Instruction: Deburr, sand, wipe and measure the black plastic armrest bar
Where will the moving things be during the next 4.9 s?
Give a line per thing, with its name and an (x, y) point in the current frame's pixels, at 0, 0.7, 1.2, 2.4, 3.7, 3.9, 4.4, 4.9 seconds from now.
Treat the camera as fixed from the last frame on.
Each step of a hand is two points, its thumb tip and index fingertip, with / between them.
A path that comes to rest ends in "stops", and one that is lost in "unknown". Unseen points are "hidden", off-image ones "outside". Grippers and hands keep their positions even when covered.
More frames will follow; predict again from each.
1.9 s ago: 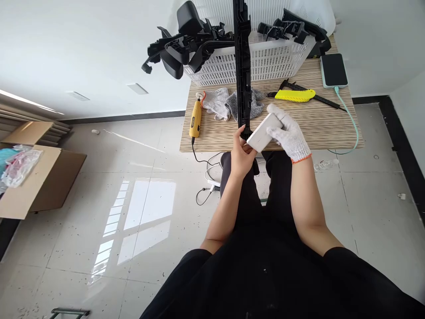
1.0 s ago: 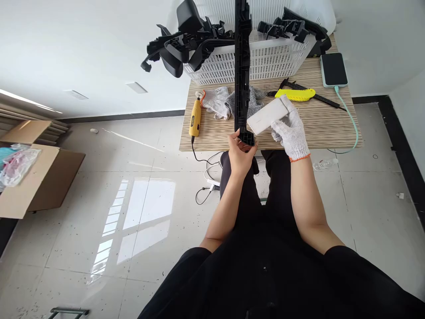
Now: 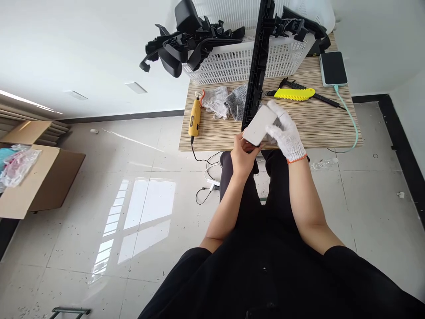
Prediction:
white and grey-green sanding block: (260, 125) (260, 127) (261, 127) (262, 121) (263, 123) (258, 134) (259, 130) (259, 135)

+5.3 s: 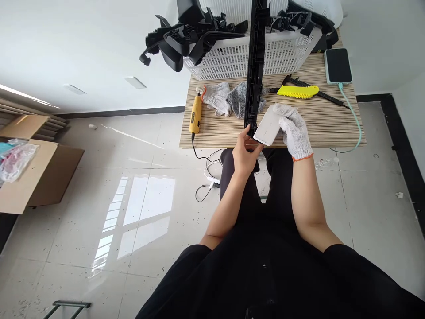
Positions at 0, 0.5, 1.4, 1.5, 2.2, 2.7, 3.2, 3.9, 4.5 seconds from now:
white and grey-green sanding block: (269, 126) (270, 107) (262, 131) (265, 126) (263, 129) (261, 133) (263, 135) (274, 125) (266, 134)
right hand: (281, 117)/(275, 112) (279, 115)/(282, 117) (272, 117)/(272, 109) (271, 117)/(271, 109) (274, 118)/(279, 108) (270, 120)/(274, 112) (272, 121)/(275, 115) (282, 116)/(283, 112) (274, 121)/(278, 115)

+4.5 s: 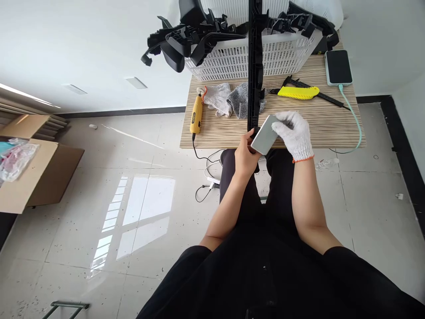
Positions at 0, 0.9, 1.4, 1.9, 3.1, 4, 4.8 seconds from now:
white and grey-green sanding block: (266, 135) (275, 122) (278, 121) (275, 123) (269, 133) (259, 119) (256, 116)
right hand: (274, 122)/(278, 116) (284, 115)/(286, 111) (286, 115)/(291, 111) (283, 116)/(289, 112) (269, 142)/(274, 117) (271, 115)/(274, 111) (267, 117)/(272, 110)

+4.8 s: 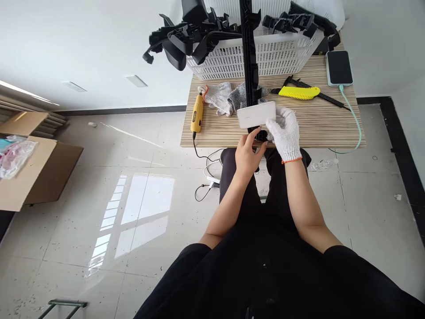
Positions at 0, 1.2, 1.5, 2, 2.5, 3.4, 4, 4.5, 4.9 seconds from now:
long black plastic armrest bar: (250, 62) (233, 62) (245, 63) (260, 63) stops
white and grey-green sanding block: (256, 115) (255, 118) (260, 117) (258, 114) (264, 119) (258, 114) (256, 117) (254, 118) (269, 110)
right hand: (268, 117)/(273, 110) (267, 119)/(269, 118) (270, 115)/(272, 119) (270, 115)/(271, 120) (283, 112)/(278, 113) (267, 118)/(271, 116) (268, 118)/(271, 117) (266, 121)/(266, 119) (274, 116)/(277, 107)

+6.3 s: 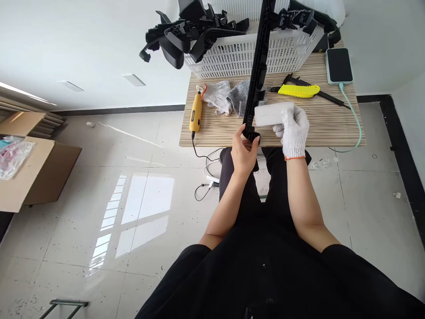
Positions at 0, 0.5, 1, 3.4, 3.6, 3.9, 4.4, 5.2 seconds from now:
long black plastic armrest bar: (260, 62) (261, 62) (261, 62) (262, 58) (269, 61) (265, 40) (273, 53) (279, 57)
white and grey-green sanding block: (274, 114) (274, 116) (274, 115) (293, 100) stops
yellow corded rotary tool: (196, 112) (196, 112) (196, 112) (196, 112) (196, 112) (196, 112) (196, 112) (212, 100)
left hand: (258, 137)/(245, 124) (258, 137)/(245, 126) (258, 138)/(245, 126) (259, 139)/(243, 124) (263, 143)/(257, 126) (266, 143)/(270, 138) (248, 116)/(242, 114) (218, 114)/(210, 111)
right hand: (284, 106)/(280, 108) (286, 105)/(280, 112) (289, 105)/(285, 112) (276, 115)/(273, 109) unknown

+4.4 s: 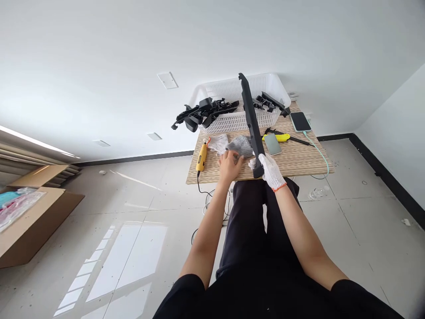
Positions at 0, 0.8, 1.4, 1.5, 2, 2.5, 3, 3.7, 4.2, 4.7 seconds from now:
yellow corded rotary tool: (202, 157) (214, 149) (231, 115) (230, 111) (230, 99) (228, 104) (231, 107) (237, 107) stops
left hand: (241, 157)/(237, 156) (218, 157)/(213, 156) (232, 127)/(226, 113) (232, 122)/(225, 108) (233, 111)/(227, 97) (231, 113)/(226, 100) (234, 117)/(227, 104) (238, 117)/(234, 104) stops
right hand: (260, 154)/(255, 156) (249, 158)/(252, 154) (258, 157)/(264, 148) (258, 159)/(263, 150) (257, 157)/(264, 151) stops

